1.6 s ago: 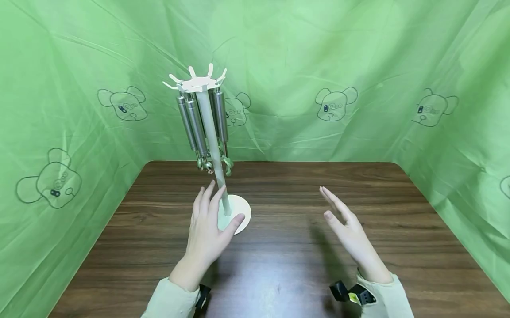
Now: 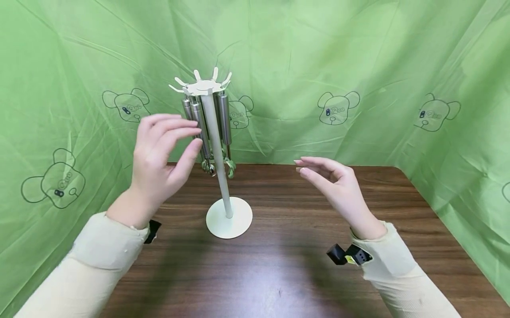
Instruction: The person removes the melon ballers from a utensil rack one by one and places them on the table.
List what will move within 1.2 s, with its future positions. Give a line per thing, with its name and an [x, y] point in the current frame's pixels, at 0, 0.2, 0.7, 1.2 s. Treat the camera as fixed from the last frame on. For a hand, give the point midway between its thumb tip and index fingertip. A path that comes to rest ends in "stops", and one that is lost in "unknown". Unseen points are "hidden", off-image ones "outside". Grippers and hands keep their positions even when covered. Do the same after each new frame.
left hand: [195, 134] [187, 111] [183, 85] [201, 84]
right hand: [300, 166] [295, 163] [284, 160] [271, 153]

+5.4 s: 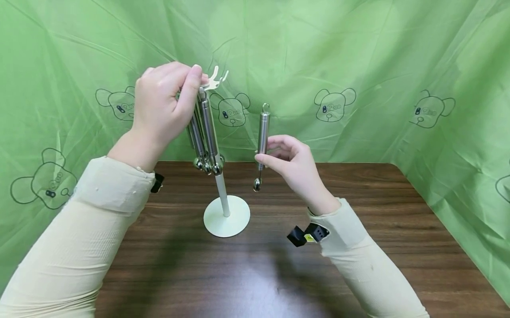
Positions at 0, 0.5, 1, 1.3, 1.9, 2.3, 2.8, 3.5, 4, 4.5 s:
steel melon baller: [262, 148] [274, 164] [280, 177] [280, 186] [278, 192] [278, 196] [277, 202] [274, 207] [271, 212] [269, 216]
right hand: [258, 151] [271, 163] [277, 172] [277, 180] [277, 186] [276, 190] [275, 196] [271, 200] [269, 205] [267, 209]

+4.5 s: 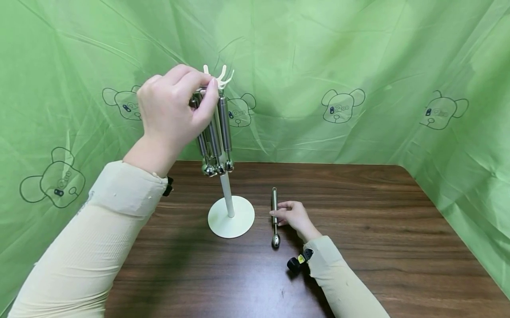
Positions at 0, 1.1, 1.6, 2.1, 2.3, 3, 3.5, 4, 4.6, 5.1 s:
right hand: [273, 211] [269, 214] [269, 214] [270, 214] [270, 214] [270, 214] [271, 212] [273, 195] [269, 175] [261, 162]

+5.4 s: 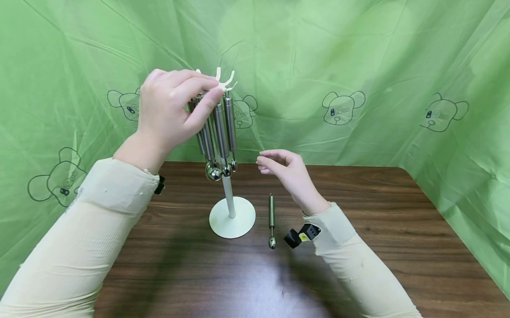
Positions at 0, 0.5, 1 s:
right hand: [258, 157] [251, 147] [240, 136]

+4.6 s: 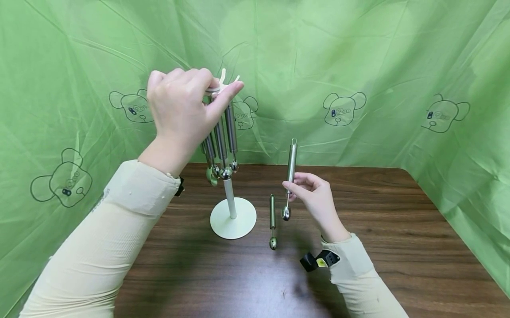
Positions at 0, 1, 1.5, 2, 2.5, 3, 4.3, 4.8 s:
steel melon baller: [290, 179] [293, 195] [291, 206] [288, 214] [287, 221] stops
right hand: [287, 181] [290, 196] [289, 205] [286, 213] [284, 218] stops

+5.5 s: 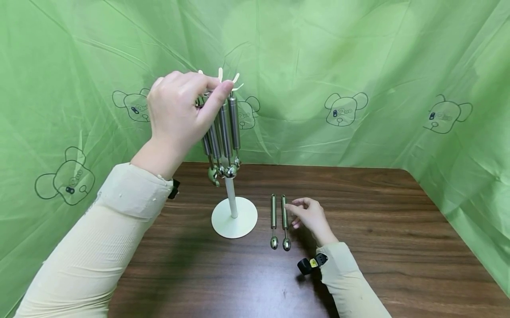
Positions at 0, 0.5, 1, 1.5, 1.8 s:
right hand: [288, 206] [285, 194] [279, 177] [271, 168] [263, 158]

